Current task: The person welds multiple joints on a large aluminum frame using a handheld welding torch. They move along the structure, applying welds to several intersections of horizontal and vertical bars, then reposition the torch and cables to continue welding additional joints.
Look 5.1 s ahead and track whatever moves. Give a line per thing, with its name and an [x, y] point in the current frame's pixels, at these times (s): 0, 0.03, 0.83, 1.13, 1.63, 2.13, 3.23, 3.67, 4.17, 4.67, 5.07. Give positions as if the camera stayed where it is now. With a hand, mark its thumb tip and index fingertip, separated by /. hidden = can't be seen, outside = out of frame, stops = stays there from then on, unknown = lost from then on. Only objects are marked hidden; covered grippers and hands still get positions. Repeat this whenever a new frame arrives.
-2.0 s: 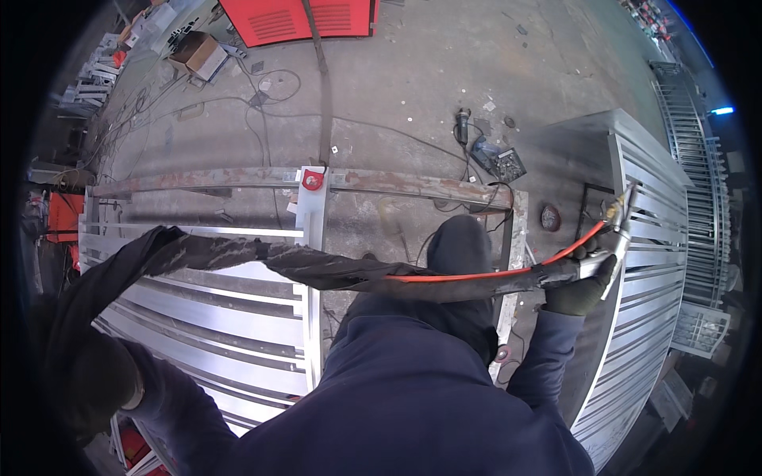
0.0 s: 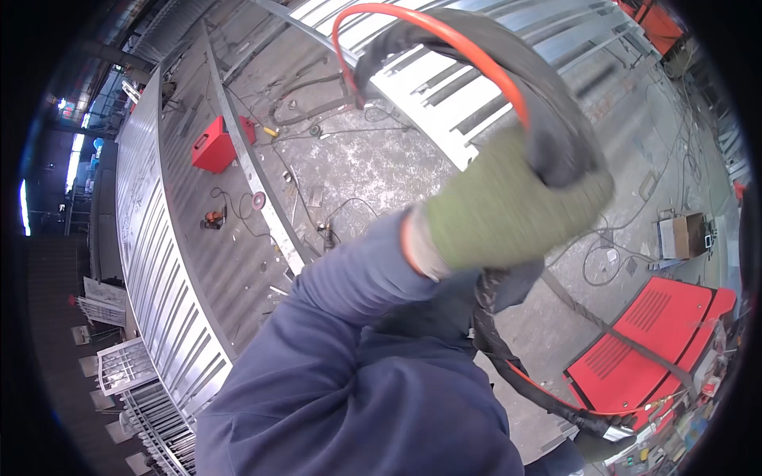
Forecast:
handheld welding torch: [621, 437] [624, 431] [674, 397] [700, 341] [708, 196] [715, 196] [719, 151] hidden hidden hidden hidden
black-sleeved torch cable with orange tube: [554, 125] [556, 131] [590, 170] [565, 127] [643, 121] hidden [659, 46] [676, 40] hidden [661, 18] hidden
left hand: [589, 171]/[585, 171] [595, 183]/[590, 182] [635, 103]/[634, 113] [546, 76]/[547, 80] outside unknown
right hand: [631, 438]/[634, 416] [630, 437]/[632, 415] [678, 390]/[676, 373] [701, 337]/[695, 324] [710, 196]/[699, 188] [716, 192]/[708, 186] [720, 149]/[713, 144] unknown

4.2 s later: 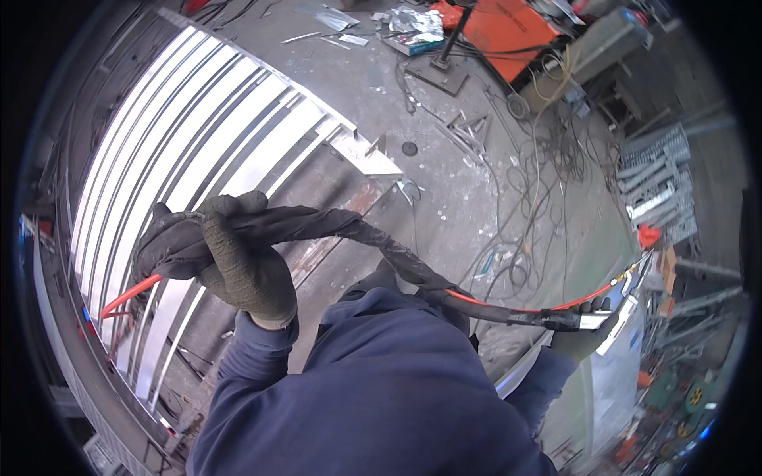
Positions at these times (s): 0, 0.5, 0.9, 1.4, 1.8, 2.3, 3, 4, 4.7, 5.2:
handheld welding torch: [614, 319] [594, 97] [540, 5] outside outside outside hidden [220, 90] [288, 117] [297, 137]
black-sleeved torch cable with orange tube: [339, 226] [387, 136] [395, 114] [353, 31] [265, 14] [263, 1] [177, 21] [209, 41] [245, 64] [243, 71]
left hand: [207, 222]/[190, 195] [236, 192]/[244, 191] [265, 206]/[276, 209] [308, 32]/[319, 41] outside [254, 16]/[257, 22] [291, 70]/[292, 74] [309, 119]/[334, 111] [315, 120]/[320, 116] [313, 119]/[328, 117]
right hand: [617, 312]/[607, 295] [594, 100]/[576, 91] [545, 11]/[524, 9] outside outside outside outside [225, 78]/[225, 88] [293, 103]/[295, 115] [299, 117]/[303, 129]

